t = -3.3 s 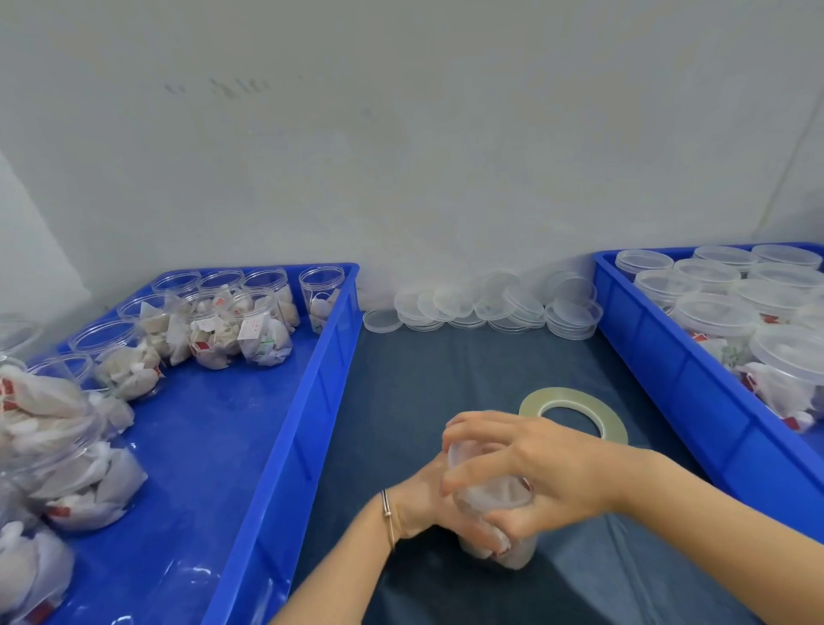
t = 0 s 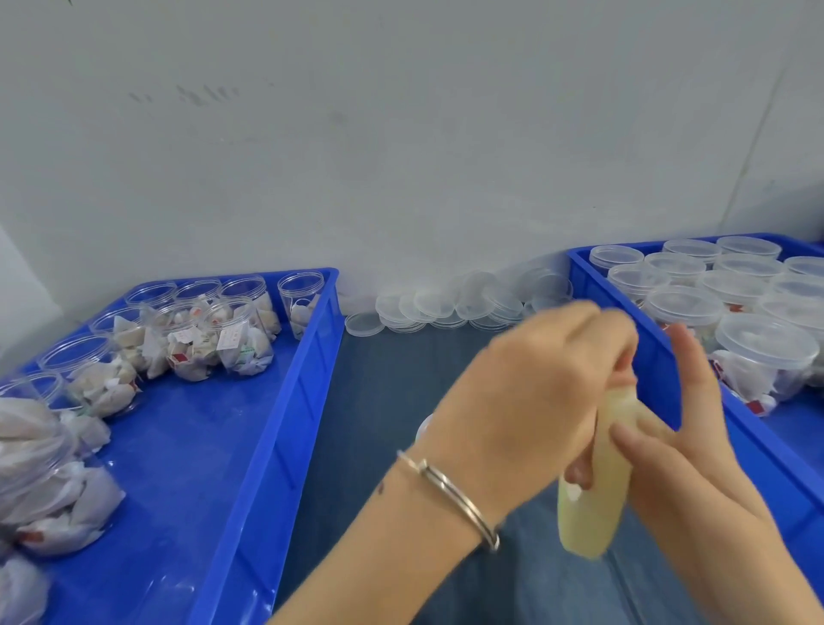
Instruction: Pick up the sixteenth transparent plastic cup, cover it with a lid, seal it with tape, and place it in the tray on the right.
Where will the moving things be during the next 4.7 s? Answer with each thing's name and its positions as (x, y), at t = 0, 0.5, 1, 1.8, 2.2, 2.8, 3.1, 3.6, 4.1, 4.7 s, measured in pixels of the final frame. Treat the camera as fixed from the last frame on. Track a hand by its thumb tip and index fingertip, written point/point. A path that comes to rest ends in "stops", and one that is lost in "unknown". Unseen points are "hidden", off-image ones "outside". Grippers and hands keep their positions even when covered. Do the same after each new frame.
clear lidded plastic cup of tea bags: (429, 432) (429, 432) (429, 432) (429, 432) (468, 477) (475, 473) (458, 470) (454, 469) (439, 456) (442, 468)
roll of clear yellowish tape: hidden (648, 400) (604, 453) (590, 436) (570, 425) (576, 430) (597, 421) (542, 367) (509, 368) (551, 370)

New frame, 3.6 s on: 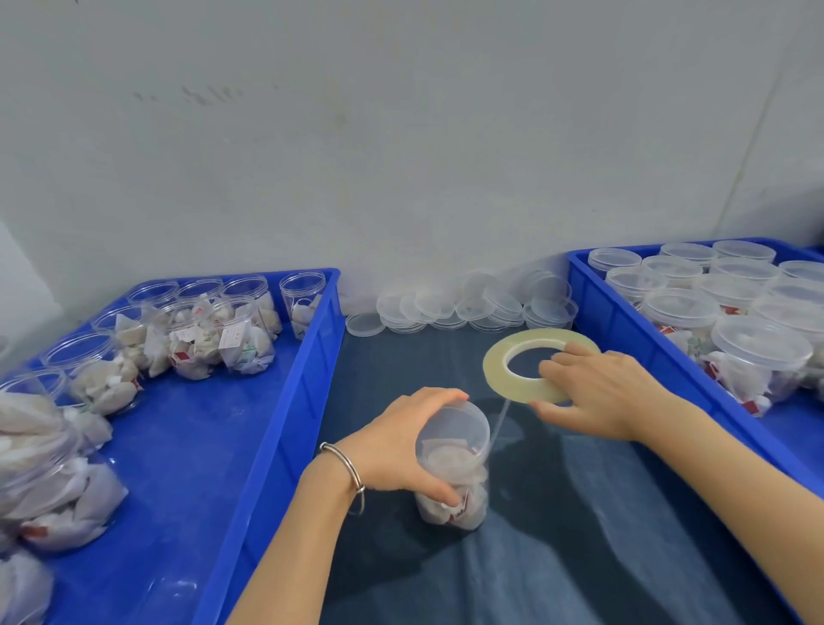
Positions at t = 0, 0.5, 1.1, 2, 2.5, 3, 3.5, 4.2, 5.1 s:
clear lidded plastic cup of tea bags: (453, 468) (438, 454) (442, 466) (445, 469) (427, 454) (423, 439) (423, 445) (429, 420) (430, 418)
roll of clear yellowish tape: (542, 366) (510, 367) (551, 369) (513, 360) (494, 381) (491, 380) (493, 382) (525, 391) (534, 374)
left hand: (463, 498)/(471, 394) (499, 452)/(474, 413) (473, 447)/(479, 403) (483, 441)/(451, 400) (458, 447)/(457, 391) (472, 424)/(461, 401) (469, 421)/(461, 404) (466, 391)/(462, 380) (466, 392)/(469, 375)
right hand: (530, 396)/(559, 390) (486, 400)/(511, 388) (542, 395)/(569, 392) (491, 384)/(521, 381) (467, 401)/(502, 403) (467, 400)/(498, 402) (469, 399)/(499, 405) (473, 400)/(502, 417) (490, 381)/(514, 396)

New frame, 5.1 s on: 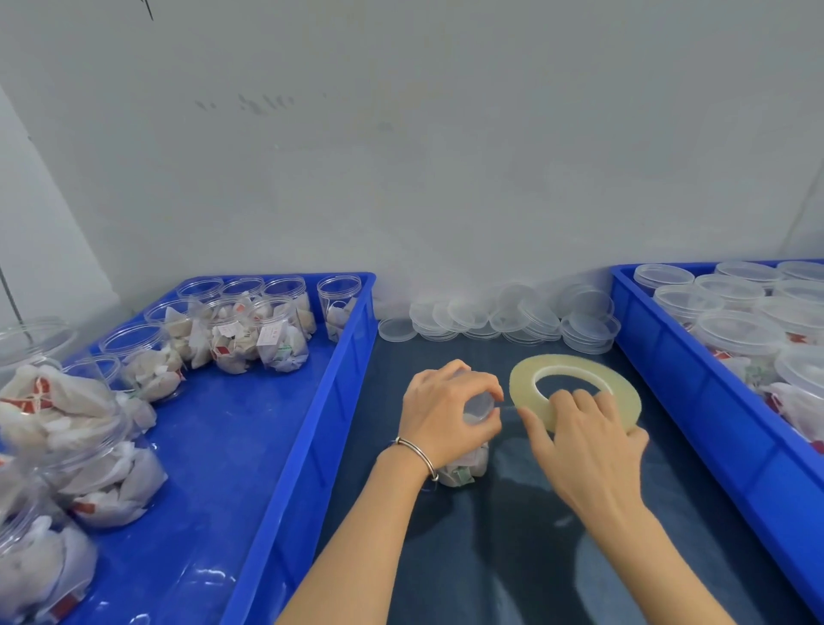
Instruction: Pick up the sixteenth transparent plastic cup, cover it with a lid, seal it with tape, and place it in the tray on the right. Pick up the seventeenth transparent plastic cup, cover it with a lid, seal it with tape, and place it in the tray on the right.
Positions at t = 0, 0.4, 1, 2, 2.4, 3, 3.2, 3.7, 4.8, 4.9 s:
clear lidded plastic cup of tea bags: (462, 432) (453, 429) (458, 431) (460, 413) (527, 404) outside outside (820, 427) hidden hidden
roll of clear yellowish tape: (574, 394) (551, 380) (551, 391) (574, 452) (547, 451) stops
left hand: (501, 407)/(505, 391) (493, 403)/(487, 392) (494, 398)/(491, 400) (487, 376)/(490, 374) (573, 399)/(578, 384) unknown
right hand: (527, 398)/(551, 416) (511, 387)/(539, 405) (509, 397)/(541, 422) (528, 461)/(554, 474) (520, 440)/(535, 367) outside (815, 459)/(822, 432) outside (225, 462)/(204, 404) (219, 467)/(201, 406)

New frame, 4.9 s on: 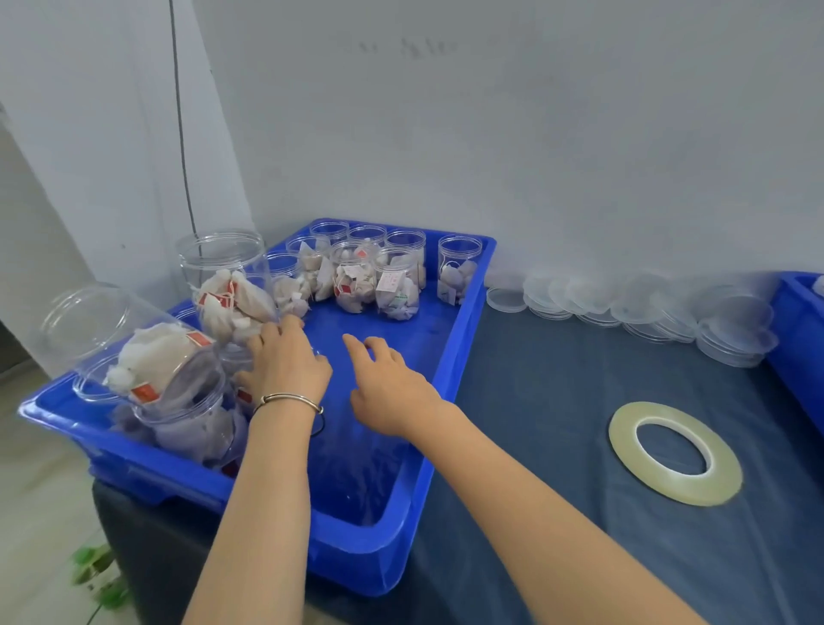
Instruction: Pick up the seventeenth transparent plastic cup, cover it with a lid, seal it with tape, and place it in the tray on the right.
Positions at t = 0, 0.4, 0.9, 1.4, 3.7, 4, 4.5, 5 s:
clear plastic cup of tea bags: (229, 287) (229, 287) (229, 278) (452, 269) hidden (600, 443) (608, 444) (613, 457)
translucent round plastic lid: hidden hidden hidden hidden hidden (709, 385) (780, 440) (680, 422)
small stack of translucent lids: (735, 344) (735, 344) (735, 344) (735, 344) hidden (721, 391) (721, 402) (721, 402)
left hand: (313, 355)/(294, 325) (281, 279)/(286, 234) (268, 282)/(247, 265) (478, 283)/(472, 268) unknown
right hand: (359, 388)/(347, 331) (356, 379)/(355, 330) (352, 376)/(356, 328) (423, 336)/(482, 262) unknown

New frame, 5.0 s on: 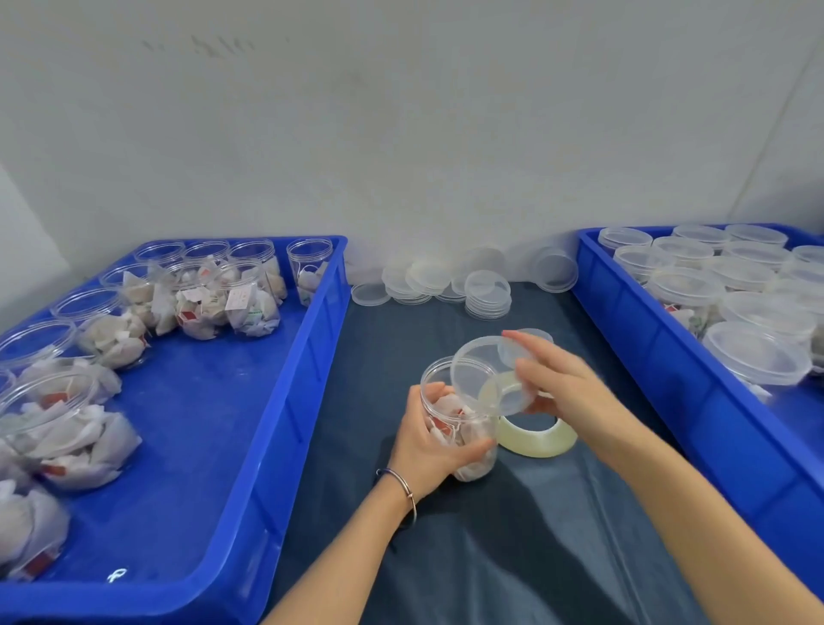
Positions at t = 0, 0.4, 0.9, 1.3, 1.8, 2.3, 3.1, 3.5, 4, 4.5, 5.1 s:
roll of clear yellowish tape: (530, 419) (530, 419) (530, 419) (530, 419) (530, 419) (530, 419) (536, 423) (584, 427) (585, 452) stops
clear plastic cup of tea bags: (460, 420) (457, 423) (463, 435) (465, 450) (463, 461) (470, 458) (452, 419) stops
translucent round plastic lid: (494, 375) (454, 380) (458, 394) (458, 410) (455, 418) (472, 411) (450, 389) stops
left hand: (496, 448)/(451, 394) (474, 446)/(456, 396) (488, 460)/(467, 378) (469, 473)/(478, 419) (441, 488)/(460, 467) (490, 457)/(487, 431) (476, 432)/(405, 362) (538, 389)/(527, 348) (530, 401)/(534, 392) (516, 398)/(522, 412) (521, 420)/(518, 438)
right hand: (510, 366)/(493, 334) (420, 403)/(431, 371) (435, 420)/(407, 393) (453, 441)/(416, 429) (447, 449)/(421, 449) (432, 428)/(433, 412) (533, 459)/(547, 446) (570, 434)/(593, 469) (551, 484)/(572, 494) (559, 492)/(577, 498) (563, 470)/(584, 466)

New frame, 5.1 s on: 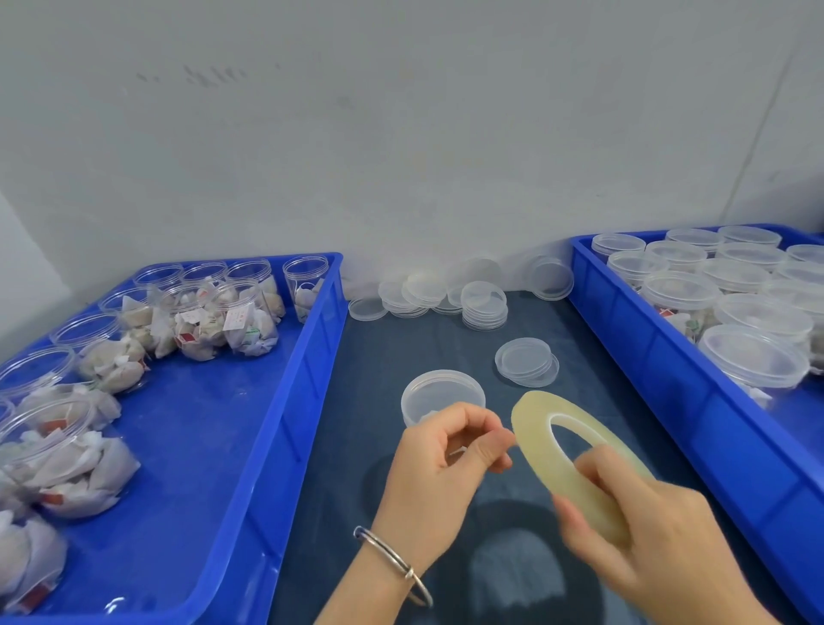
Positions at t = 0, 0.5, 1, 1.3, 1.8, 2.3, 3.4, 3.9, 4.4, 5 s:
roll of clear yellowish tape: (583, 466) (567, 416) (553, 398) (551, 396) (548, 395) (536, 390) (590, 344) (480, 335) (489, 341) (540, 345)
clear plastic cup of tea bags: (442, 427) (442, 427) (442, 427) (442, 427) (442, 427) (439, 431) (446, 432) (440, 429) (426, 413) (432, 426)
translucent round plastic lid: (443, 399) (443, 399) (443, 399) (443, 399) (443, 399) (440, 396) (445, 401) (441, 403) (429, 386) (432, 395)
left hand: (512, 434)/(509, 453) (415, 469)/(422, 479) (409, 450)/(411, 464) (409, 444)/(410, 461) (405, 441)/(410, 450) (409, 421)/(416, 394) (469, 450)/(431, 404) (454, 459)/(427, 382) (445, 440)/(411, 369) (462, 435)/(425, 365)
right hand: (555, 485)/(578, 479) (524, 441)/(506, 381) (507, 425)/(488, 382) (510, 423)/(488, 382) (504, 417)/(484, 384) (494, 396)/(482, 380) (564, 370)/(609, 375) (462, 361)/(496, 357) (480, 369)/(509, 373) (538, 374)/(563, 372)

